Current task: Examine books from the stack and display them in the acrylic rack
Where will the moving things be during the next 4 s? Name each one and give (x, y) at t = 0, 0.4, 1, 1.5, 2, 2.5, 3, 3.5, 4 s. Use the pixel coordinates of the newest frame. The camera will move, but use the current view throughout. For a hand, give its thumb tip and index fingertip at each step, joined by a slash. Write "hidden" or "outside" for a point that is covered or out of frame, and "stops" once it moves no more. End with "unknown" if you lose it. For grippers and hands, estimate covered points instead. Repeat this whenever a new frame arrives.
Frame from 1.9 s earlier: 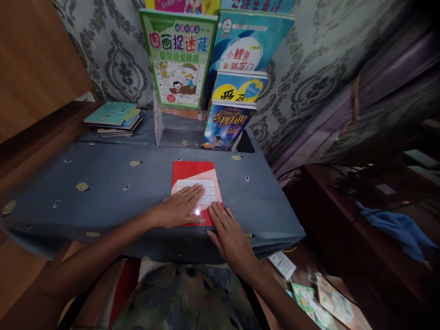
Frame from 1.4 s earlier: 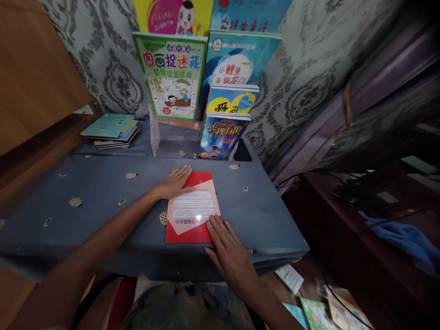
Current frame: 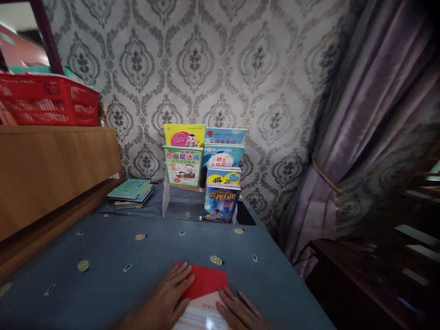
red picture puzzle book: (201, 307) (197, 322) (185, 282) (192, 230) (183, 148) (182, 160) (185, 160) (185, 160) (185, 165)
left hand: (186, 299)/(197, 277) (186, 308)/(196, 282) (161, 284)/(173, 272) (173, 230)/(181, 226) (167, 153)/(169, 148) (167, 162)/(169, 157) (169, 162)/(168, 159) (169, 165)/(167, 163) (169, 166)/(168, 166)

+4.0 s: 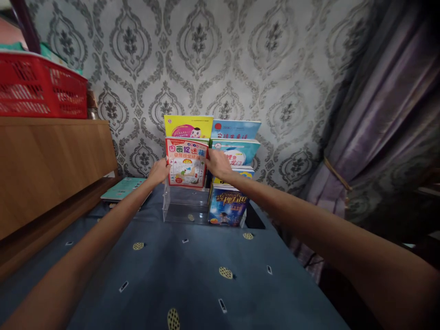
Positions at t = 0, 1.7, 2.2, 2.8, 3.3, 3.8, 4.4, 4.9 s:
right hand: (203, 157)/(204, 157) (195, 170)/(197, 163) (197, 173)/(202, 161) (198, 175)/(199, 163) (198, 178)/(198, 167) (188, 222)/(186, 208) (177, 268)/(174, 253) (174, 267)/(171, 251)

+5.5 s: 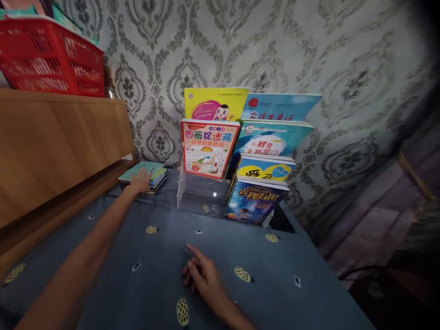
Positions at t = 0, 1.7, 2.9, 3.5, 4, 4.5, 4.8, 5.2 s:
teal Journey to the West book: (141, 172) (137, 223) (193, 246) (210, 248) (206, 248) (229, 270) (234, 284) (240, 294)
left hand: (149, 184)/(153, 172) (156, 241)/(159, 237) (169, 245)/(160, 243) (189, 244)/(192, 235) (196, 227)/(197, 217) (223, 236)/(224, 228) (209, 264)/(209, 246) (214, 261)/(218, 248)
right hand: (185, 261)/(183, 243) (194, 254)/(190, 240) (208, 249)/(199, 242) (198, 251)/(190, 240) (218, 235)/(217, 223) (255, 272)/(256, 252) (266, 307)/(271, 282) outside/(281, 325)

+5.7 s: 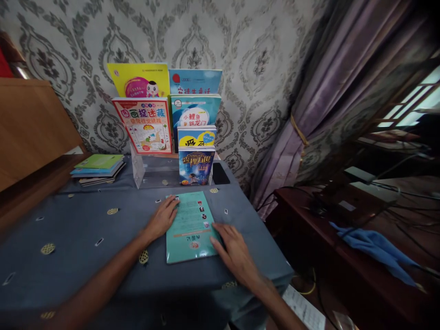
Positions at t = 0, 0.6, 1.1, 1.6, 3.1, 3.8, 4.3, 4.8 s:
left hand: (175, 209)/(179, 202) (172, 209)/(177, 201) (173, 208)/(177, 203) (173, 208)/(177, 203) (213, 246)/(223, 237) (212, 257)/(226, 249) (214, 259)/(224, 255) (170, 248)/(177, 242)
right hand: (212, 238)/(210, 224) (178, 210)/(175, 199) (183, 204)/(178, 196) (201, 198)/(193, 190) (199, 193)/(194, 188) (199, 196)/(193, 189) (202, 215)/(194, 207) (205, 249)/(196, 233)

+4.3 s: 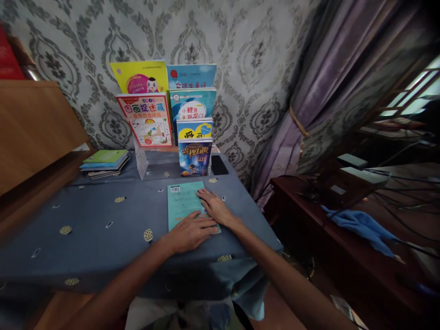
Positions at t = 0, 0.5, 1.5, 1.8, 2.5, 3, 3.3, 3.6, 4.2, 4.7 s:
teal Journey to the West book: (190, 206) (187, 208) (189, 208) (189, 209) (191, 225) (192, 225) (186, 216) (176, 210) (165, 201) (166, 199)
left hand: (211, 235)/(220, 233) (172, 226)/(179, 223) (173, 248)/(176, 228) (178, 257)/(178, 228) (170, 258)/(174, 233) (175, 203)/(174, 193) (175, 194)/(175, 187) (183, 191)/(183, 190) (194, 204)/(192, 200) (195, 202)/(192, 201)
right hand: (202, 201)/(194, 194) (203, 229)/(196, 216) (215, 244)/(207, 225) (212, 247)/(206, 229) (221, 271)/(209, 255) (225, 263)/(210, 255) (208, 249)/(198, 245) (170, 248)/(169, 239) (205, 191)/(199, 195) (207, 186)/(200, 185)

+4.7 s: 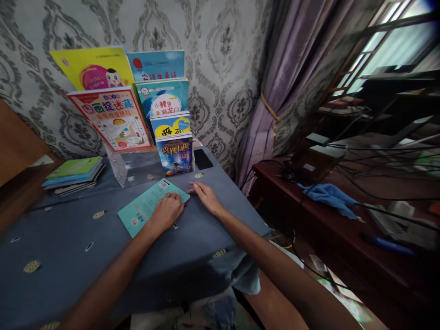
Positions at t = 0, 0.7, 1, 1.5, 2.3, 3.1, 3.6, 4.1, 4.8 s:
teal Journey to the West book: (151, 205) (149, 204) (150, 203) (150, 203) (152, 211) (149, 209) (152, 216) stops
left hand: (183, 203)/(179, 202) (181, 199)/(179, 203) (180, 198)/(178, 203) (179, 197)/(177, 204) (156, 208)/(154, 210) (144, 248)/(153, 223) (157, 254)/(161, 238) (151, 247)/(158, 238) (132, 229)/(130, 216)
right hand: (193, 184)/(186, 183) (193, 183)/(186, 182) (194, 183)/(187, 183) (194, 182)/(187, 181) (184, 197)/(181, 198) (183, 197)/(178, 194) (181, 201)/(175, 197) (163, 237)/(154, 235) (160, 253)/(153, 232)

